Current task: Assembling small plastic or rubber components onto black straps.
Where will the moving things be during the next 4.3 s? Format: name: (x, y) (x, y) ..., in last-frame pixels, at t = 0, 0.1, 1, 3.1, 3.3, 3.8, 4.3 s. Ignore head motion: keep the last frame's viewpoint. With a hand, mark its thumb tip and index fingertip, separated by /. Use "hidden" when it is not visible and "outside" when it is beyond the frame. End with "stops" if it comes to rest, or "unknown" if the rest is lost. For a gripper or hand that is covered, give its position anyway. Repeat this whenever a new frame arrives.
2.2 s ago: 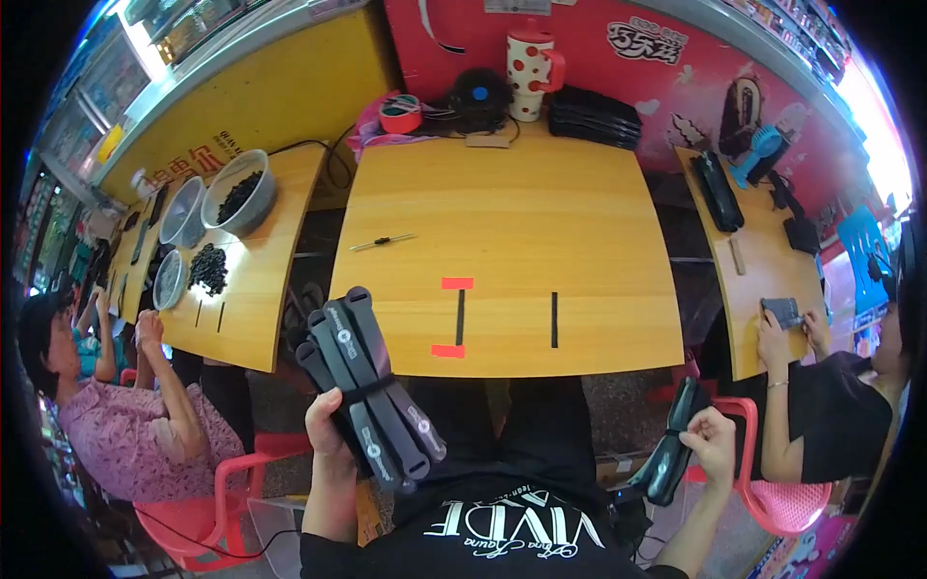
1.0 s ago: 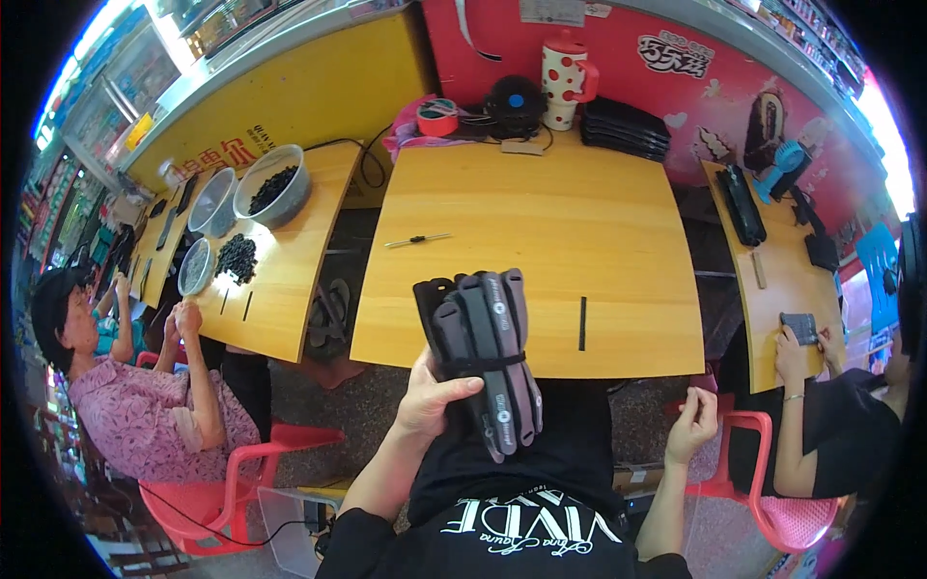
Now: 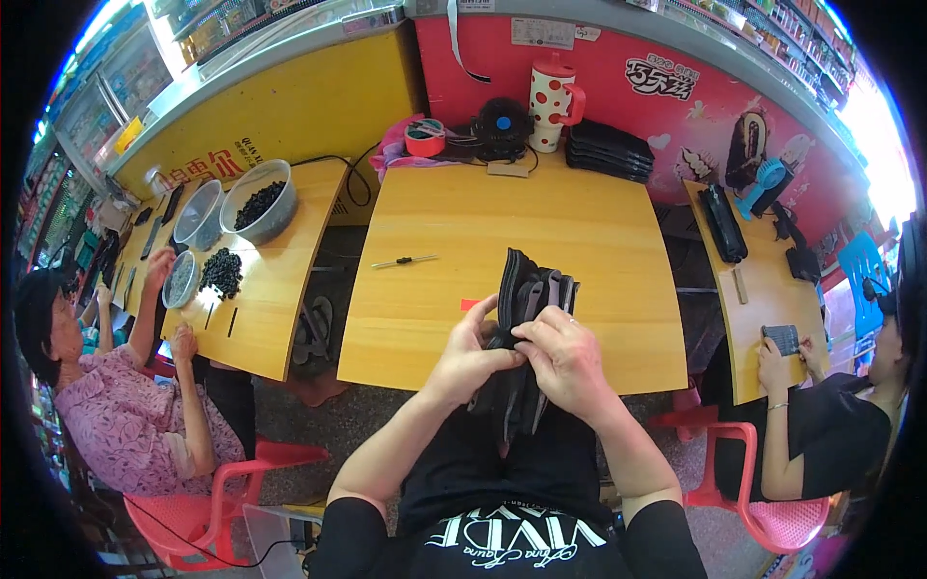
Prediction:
left hand: (520, 355)/(509, 298) (522, 346)/(512, 293) (518, 333)/(506, 281) stops
right hand: (526, 346)/(523, 334) (527, 336)/(527, 326) (530, 331)/(531, 325) (529, 333)/(531, 324) (527, 325)/(530, 322) (528, 332)/(527, 322) (527, 333)/(532, 330)

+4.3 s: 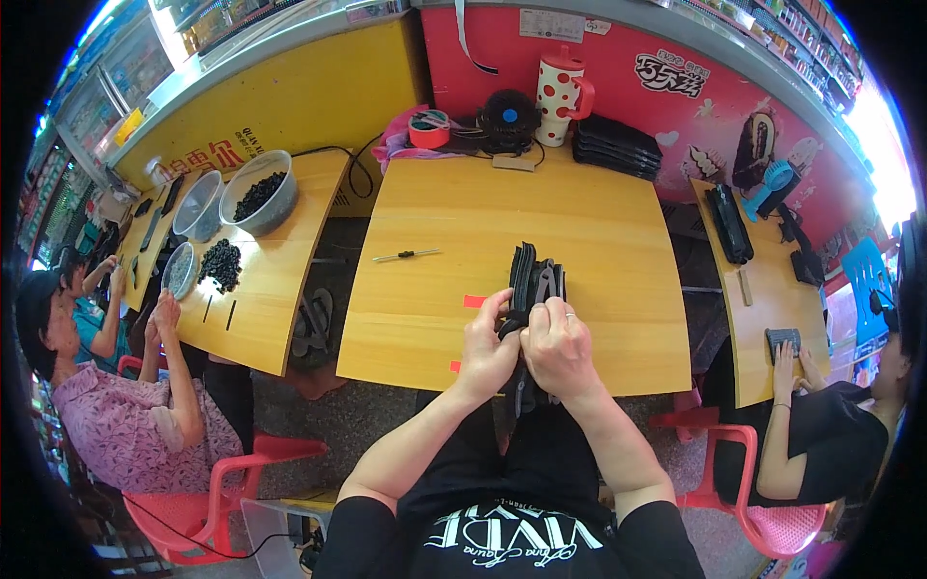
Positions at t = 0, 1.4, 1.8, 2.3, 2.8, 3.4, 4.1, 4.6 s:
bundle of black and grey straps: (532, 321) (526, 314) (526, 314) (526, 314) (559, 312) (559, 309) (484, 215) (447, 195)
thin black tie strip: (513, 321) (576, 306) (583, 308) (582, 306) (580, 315) (584, 307) (557, 288) (573, 303)
left hand: (519, 332)/(512, 292) (494, 317)/(498, 311) (454, 288)/(463, 288) (449, 292)/(439, 280) (568, 310)/(522, 235) (575, 297)/(540, 265) (453, 188)/(468, 185) (423, 182)/(419, 182)
right hand: (531, 329)/(537, 326) (604, 297)/(611, 296) (618, 309)/(625, 307) (617, 309)/(620, 307) (590, 316)/(588, 311) (590, 313)/(588, 308) (608, 315)/(616, 320) (611, 318)/(612, 321)

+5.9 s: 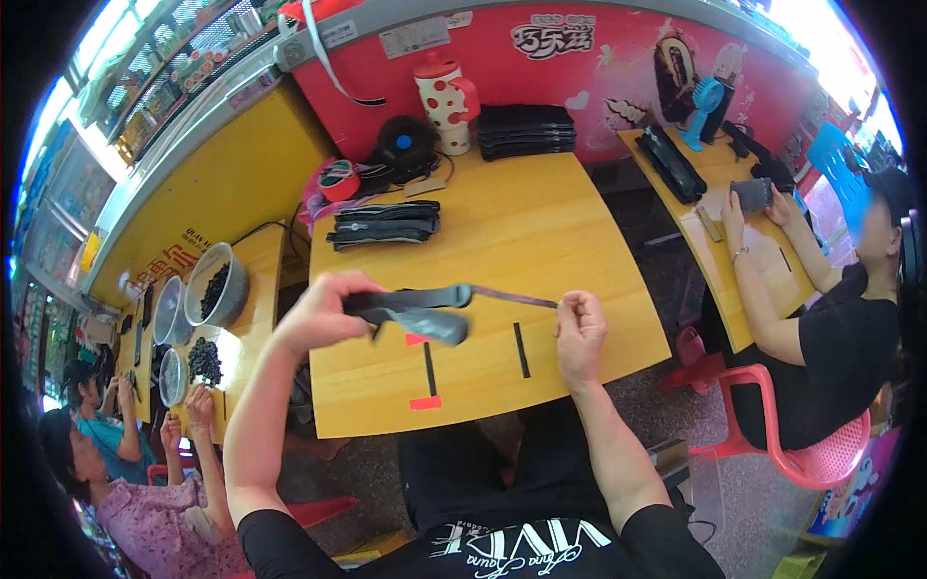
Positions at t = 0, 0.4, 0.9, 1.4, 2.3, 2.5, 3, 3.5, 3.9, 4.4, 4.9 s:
thin black tie strip: (513, 297) (458, 388) (530, 330) (591, 389) (557, 354) (553, 364) (568, 442) (553, 422) (539, 421) (554, 389) (535, 384)
grey and black strap with logo: (413, 320) (497, 338) (408, 353) (391, 274) stops
grey and black strap with logo: (410, 298) (483, 320) (388, 327) (380, 260) stops
left hand: (367, 328)/(383, 302) (454, 403)/(462, 360) (345, 364)/(362, 334) (583, 404)/(605, 359) (471, 315)/(465, 326) (452, 282)/(451, 295) (547, 381)/(563, 346) (556, 408)/(579, 378) (534, 401)/(565, 360) (525, 358)/(539, 330) (537, 373)/(539, 348)
right hand: (558, 304)/(563, 309) (466, 396)/(467, 398) (599, 394)/(604, 393) (604, 404)/(611, 400) (648, 403)/(643, 396) (640, 419)/(633, 406) (613, 410)/(609, 404) (571, 406)/(565, 389) (596, 372)/(585, 355) (570, 289)/(563, 250) (540, 375)/(531, 359)

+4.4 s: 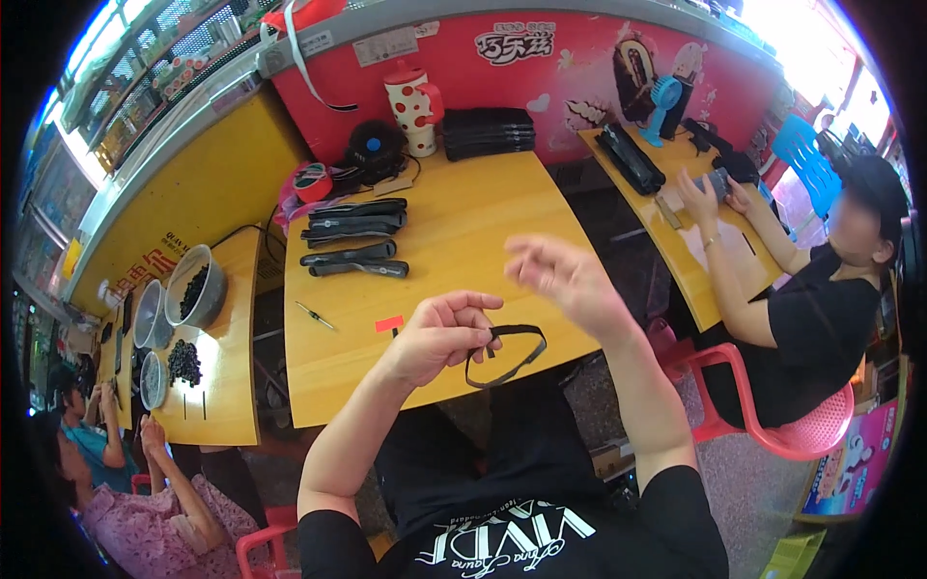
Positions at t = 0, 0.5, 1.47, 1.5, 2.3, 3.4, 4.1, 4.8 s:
thin black tie strip: (519, 365) (500, 362) (592, 361) (602, 367) (612, 317) (585, 325) hidden hidden
left hand: (487, 333)/(500, 307) (502, 351)/(502, 328) (505, 344)/(513, 323) (523, 355)/(533, 335) (549, 375)/(558, 356) (549, 380)/(559, 360) (551, 382)/(557, 362) (524, 470)/(517, 468)
right hand: (526, 265)/(520, 231) (504, 352)/(495, 336) (680, 353)/(684, 349) (683, 358)/(686, 354) (631, 310)/(634, 306) (596, 342)/(595, 337) (601, 370)/(600, 358) (558, 438)/(556, 436)

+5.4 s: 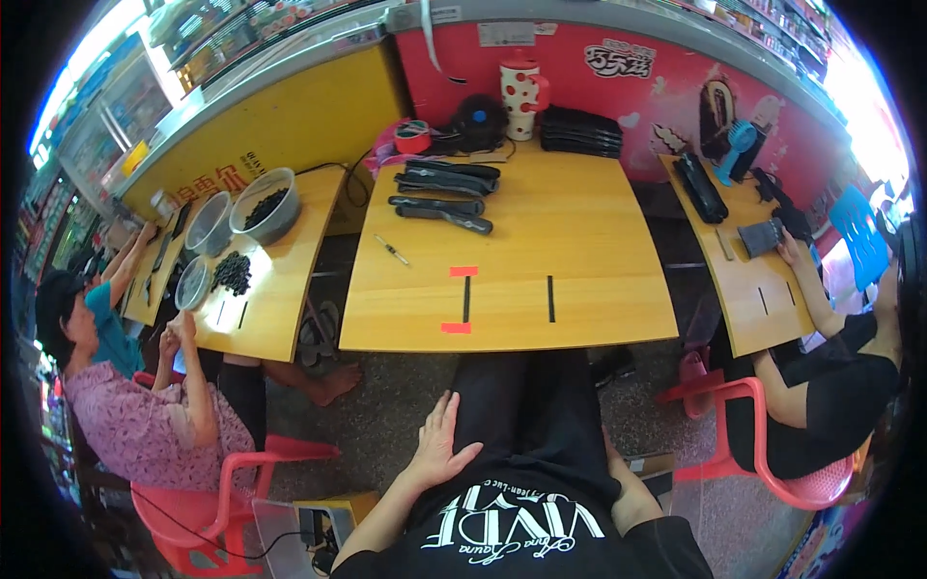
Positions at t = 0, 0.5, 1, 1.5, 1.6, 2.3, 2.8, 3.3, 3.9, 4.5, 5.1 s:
bundle of black and grey straps: (448, 178) (448, 178) (448, 178) (448, 178) (448, 178) (448, 178) (448, 178) (450, 189) (453, 184) (259, 381) (405, 440)
grey and black strap with logo: (443, 216) (443, 216) (443, 216) (435, 195) (448, 181) (521, 199) (617, 258) (601, 282) (598, 285) stops
grey and black strap with logo: (436, 203) (436, 203) (436, 203) (448, 186) (446, 173) (471, 220) (430, 205) (438, 203) hidden hidden hidden
left hand: (479, 448)/(454, 395) (419, 326)/(419, 311) (465, 235)/(472, 221) (473, 197)/(478, 187) (469, 181)/(472, 167) (460, 141)/(463, 148) (376, 173)/(372, 189) (429, 212)/(445, 162) (433, 201)/(440, 171) (301, 415)/(266, 364) (419, 443)/(409, 438)
right hand: (587, 439)/(585, 434) (607, 384)/(604, 380) (572, 392)/(569, 386) (555, 358)/(551, 351) (551, 292)/(550, 275) (538, 207)/(545, 182) (638, 235)/(633, 227) (613, 259)/(608, 257) stops

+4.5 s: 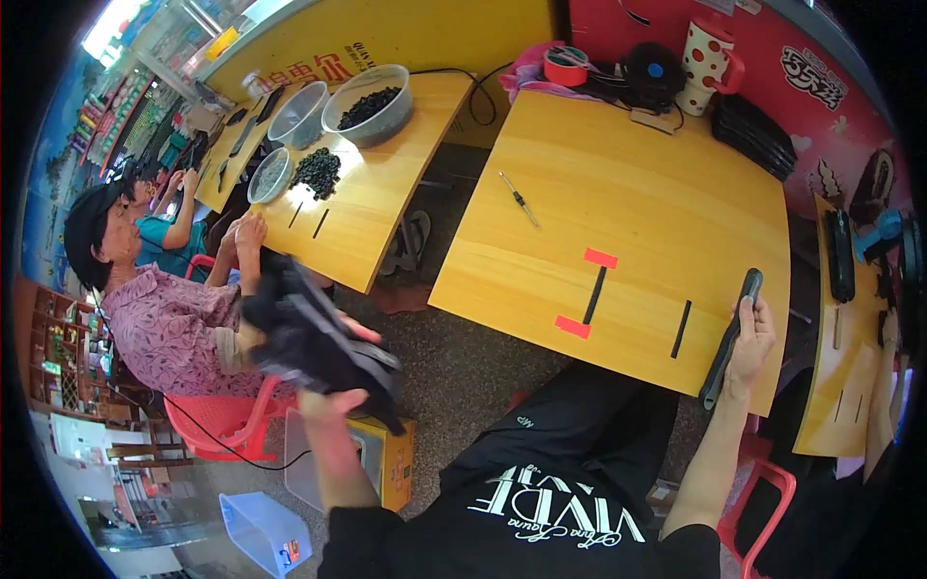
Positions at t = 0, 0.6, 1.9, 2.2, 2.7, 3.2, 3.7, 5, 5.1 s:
bundle of black and grey straps: (322, 343) (462, 390) (494, 396) (489, 395) (487, 395) (480, 410) (482, 412) (455, 389) (458, 392)
left hand: (366, 394)/(335, 314) (478, 399)/(469, 388) (503, 413)/(500, 403) (494, 412)/(488, 405) (494, 413)/(480, 406) (496, 422)/(489, 412) (496, 424)/(488, 417) (473, 398)/(473, 379) (476, 401)/(475, 382)
right hand: (747, 300)/(743, 294) (750, 297)/(746, 291) (746, 300)/(743, 296) (732, 300)/(731, 293) (727, 297)/(729, 290) (747, 298)/(743, 290) (747, 296)/(744, 288) stops

